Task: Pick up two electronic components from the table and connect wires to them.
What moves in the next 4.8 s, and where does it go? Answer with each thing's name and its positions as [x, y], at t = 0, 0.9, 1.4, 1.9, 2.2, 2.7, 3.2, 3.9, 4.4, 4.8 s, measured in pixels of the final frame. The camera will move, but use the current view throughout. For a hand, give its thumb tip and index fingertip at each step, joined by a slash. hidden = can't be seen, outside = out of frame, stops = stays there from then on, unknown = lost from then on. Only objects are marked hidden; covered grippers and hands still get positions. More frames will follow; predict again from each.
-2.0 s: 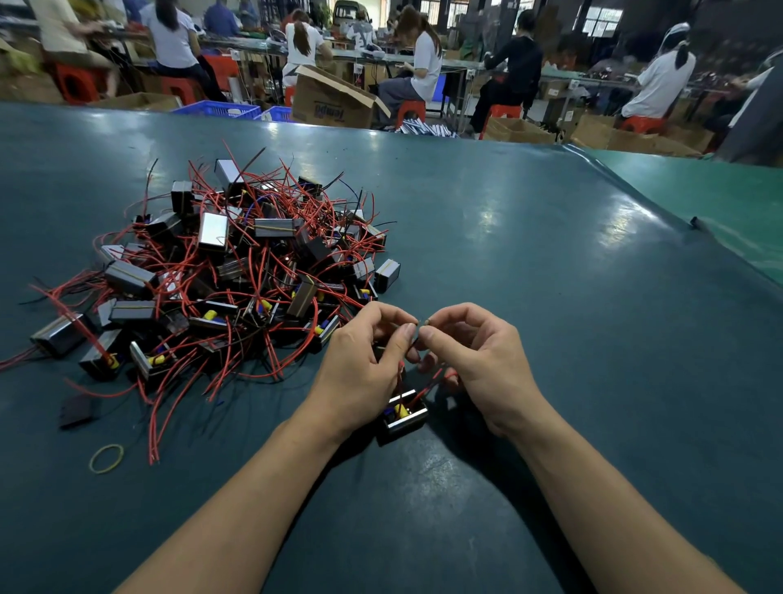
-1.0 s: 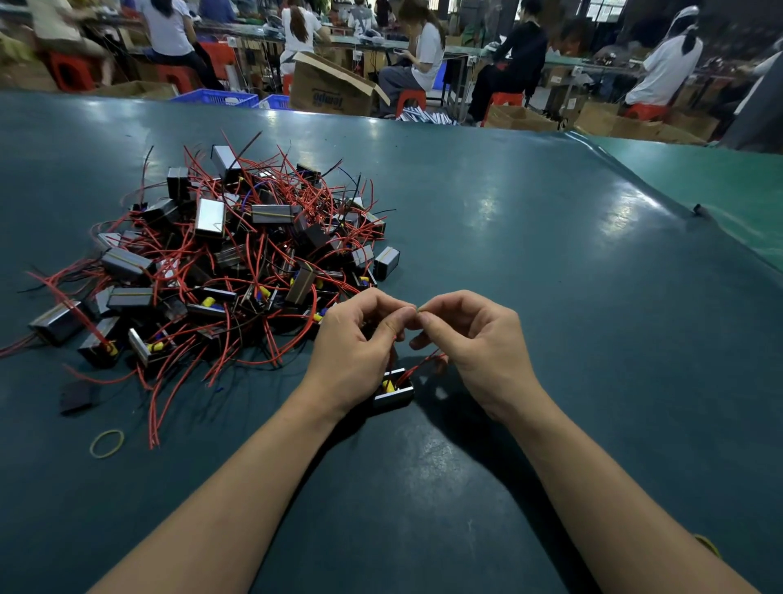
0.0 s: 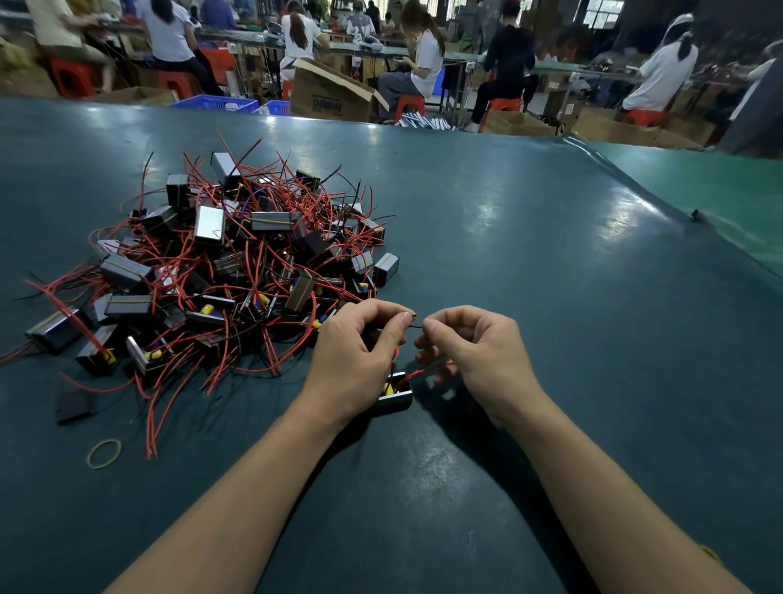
left hand: [406, 316]/[408, 316] [411, 324]/[414, 326] [414, 326]/[418, 326] [406, 319]/[409, 321] [408, 320]/[412, 320] [406, 314]/[410, 316] [413, 323]/[416, 324] [429, 335]/[425, 335] [408, 323]/[412, 322] [418, 328]/[417, 328]
right hand: [424, 324]/[424, 329] [424, 324]/[424, 327] [425, 320]/[428, 328] [419, 325]/[422, 331] [424, 321]/[426, 321] [427, 321]/[429, 324] [425, 321]/[425, 316] [436, 332]/[449, 352] [425, 333]/[420, 319] [433, 322]/[437, 354]

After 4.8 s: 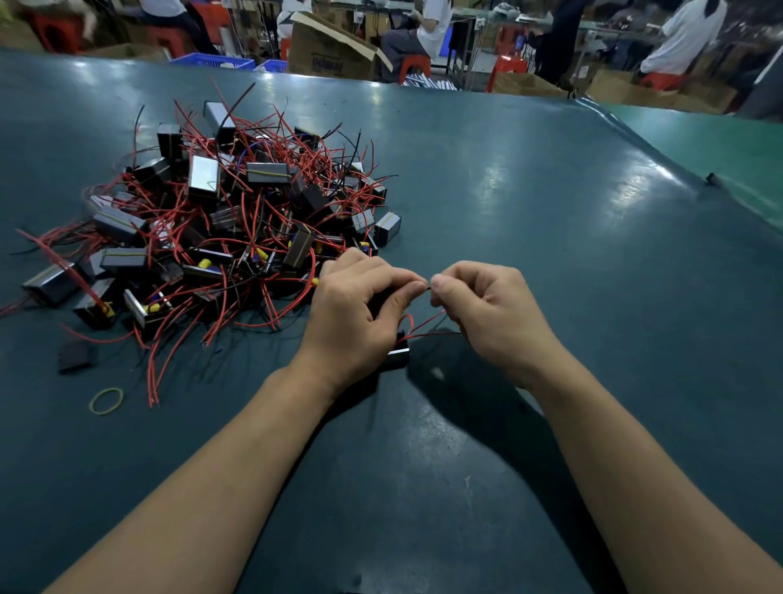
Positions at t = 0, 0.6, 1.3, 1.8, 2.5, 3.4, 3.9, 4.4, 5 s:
black and silver component with red and black wires: [394, 352] [386, 356] [378, 357] [372, 356] [371, 360] [370, 358] [381, 361] stops
black and silver component with red and black wires: hidden hidden [383, 314] [395, 313] [393, 310] [396, 305] [399, 314] [382, 315] [394, 323]
left hand: [419, 282]/[419, 283] [414, 282]/[418, 282] [392, 262]/[400, 266] [389, 262]/[397, 265] [390, 261]/[400, 265] [380, 309]/[396, 298] [407, 280]/[400, 283] [403, 294]/[406, 290] [407, 290]/[410, 282]
right hand: [435, 277]/[438, 307] [435, 274]/[435, 280] [401, 290]/[401, 267] [406, 279]/[394, 281] [401, 290]/[399, 287] [416, 273]/[420, 276] [419, 286]/[423, 285] [420, 287]/[419, 285] [426, 283]/[423, 286]

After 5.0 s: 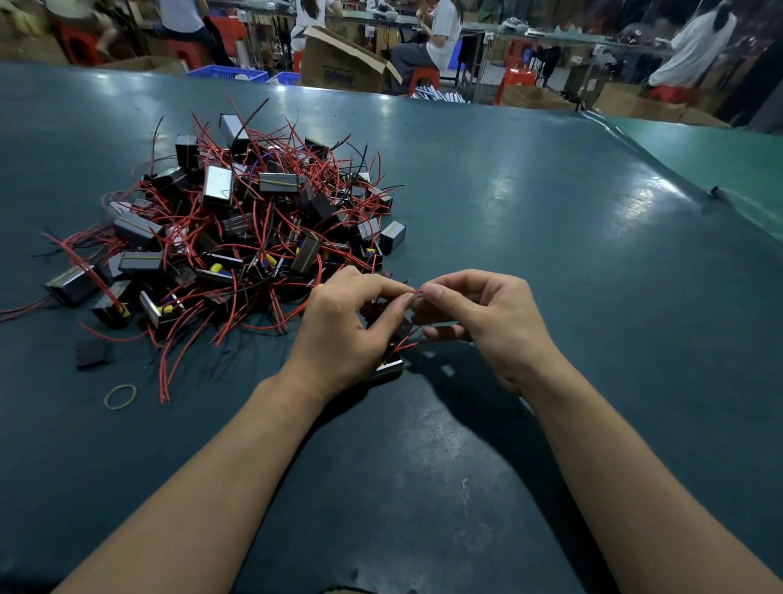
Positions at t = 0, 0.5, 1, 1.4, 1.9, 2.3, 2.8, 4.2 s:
black and silver component with red and black wires: [385, 366] [385, 364] [384, 365] [385, 366] [383, 365] [382, 366] [382, 366] [405, 368]
black and silver component with red and black wires: [394, 328] [373, 317] [374, 321] [376, 323] [369, 318] [370, 317] [371, 318] [416, 337]
left hand: [407, 297]/[410, 289] [403, 298]/[409, 288] [405, 304]/[412, 299] [407, 306]/[414, 299] [401, 299]/[406, 296] [402, 299]/[407, 296] [405, 300]/[410, 296] [408, 276]/[419, 253]
right hand: [425, 290]/[423, 293] [424, 301]/[424, 301] [423, 296]/[422, 293] [423, 296]/[431, 313] [414, 297]/[433, 310] [433, 296]/[433, 277] [425, 299]/[423, 323] [443, 265]/[453, 280]

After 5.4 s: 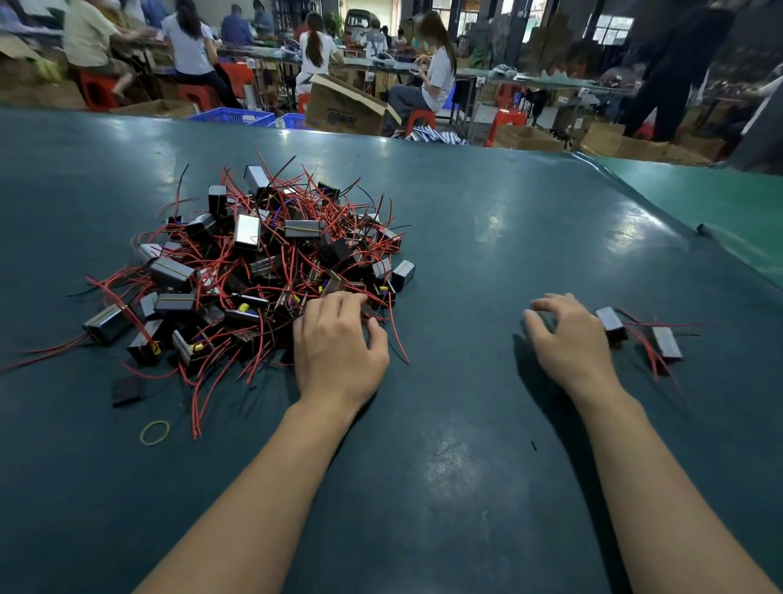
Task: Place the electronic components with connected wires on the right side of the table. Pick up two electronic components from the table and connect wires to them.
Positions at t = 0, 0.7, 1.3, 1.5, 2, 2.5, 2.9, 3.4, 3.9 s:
black and silver component with red and black wires: [403, 274] [409, 269] [423, 276] [463, 272] [465, 296] [456, 319] [445, 348] [445, 348] [472, 375]
black and silver component with red and black wires: hidden hidden hidden [380, 302] [370, 325] [357, 357] [398, 439] [388, 409] [434, 370]
black and silver component with red and black wires: hidden hidden hidden hidden hidden hidden [489, 264] [411, 319] [411, 319]
left hand: [370, 318]/[362, 297] [391, 273]/[389, 258] [370, 291]/[372, 269] [386, 240]/[384, 237] [444, 303]/[461, 254] [363, 365]/[360, 342] [428, 462]/[418, 420] [369, 402]/[404, 390] [425, 353]/[420, 356]
right hand: [528, 316]/[531, 309] [466, 325]/[464, 318] [402, 281]/[418, 262] [454, 274]/[457, 251] [462, 309]/[456, 305] [365, 300]/[379, 304] [504, 240]/[492, 221] [415, 311]/[418, 292] [479, 343]/[494, 303]

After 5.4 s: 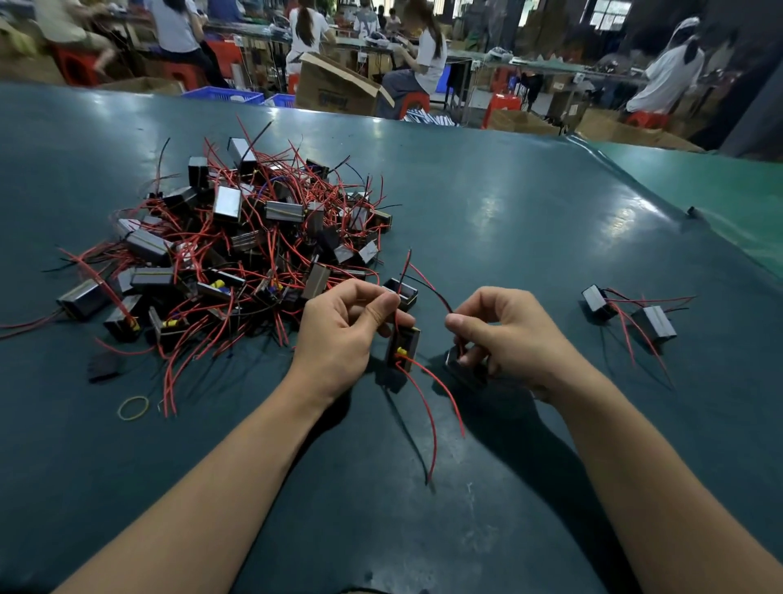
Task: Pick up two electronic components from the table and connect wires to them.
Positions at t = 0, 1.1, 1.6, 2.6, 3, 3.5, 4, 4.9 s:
black and silver component with red and black wires: [464, 365] [435, 370] [444, 368] [433, 383] [411, 386] stops
black and silver component with red and black wires: [401, 347] [385, 362] [409, 355] [403, 367] hidden hidden hidden hidden
left hand: [397, 295]/[394, 302] [411, 303]/[411, 292] [393, 308]/[413, 295] [428, 314]/[431, 302] [418, 311]/[422, 309] [418, 310]/[419, 307] [418, 316]/[422, 315] [422, 313]/[422, 313]
right hand: [445, 318]/[461, 325] [432, 299]/[434, 307] [441, 307]/[430, 284] [450, 285]/[452, 289] [454, 299]/[456, 311] [462, 315]/[458, 315] [460, 298]/[459, 291] [449, 300]/[449, 305]

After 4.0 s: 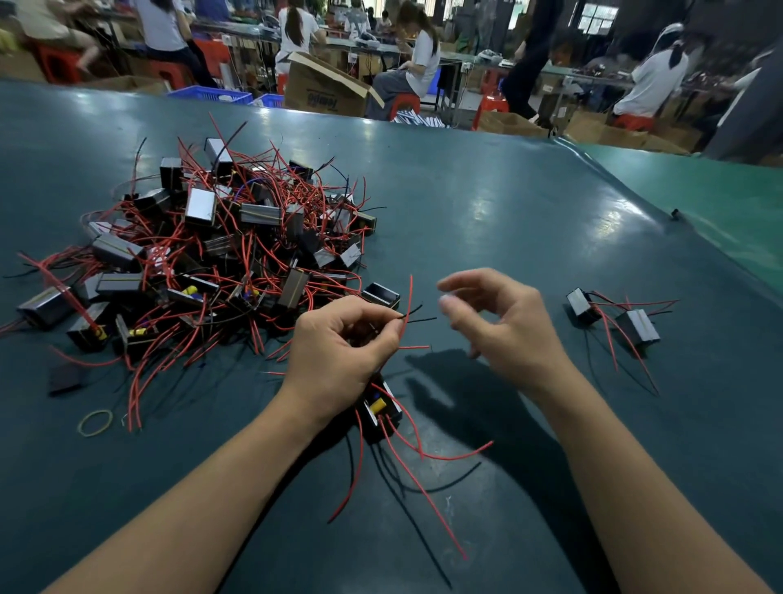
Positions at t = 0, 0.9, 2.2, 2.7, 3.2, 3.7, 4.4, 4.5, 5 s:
black and silver component with red and black wires: [379, 408] [381, 412] [372, 418] [371, 421] [390, 381] [360, 349] [450, 265] [461, 210] [298, 290]
black and silver component with red and black wires: hidden hidden hidden hidden [355, 370] [336, 388] [423, 314] [422, 311] [394, 340]
left hand: [399, 323]/[402, 322] [403, 320]/[403, 320] [400, 319]/[408, 319] [402, 323]/[409, 323] [359, 291]/[374, 269] [341, 284]/[330, 246] [427, 357]/[401, 280] [443, 377]/[438, 303] [423, 355]/[405, 349]
right hand: [442, 303]/[441, 296] [431, 306]/[430, 311] [431, 306]/[431, 304] [432, 322]/[434, 327] [428, 310]/[429, 321] [361, 363]/[371, 327] [451, 255]/[418, 267] [458, 203]/[432, 215] [293, 289]/[266, 258]

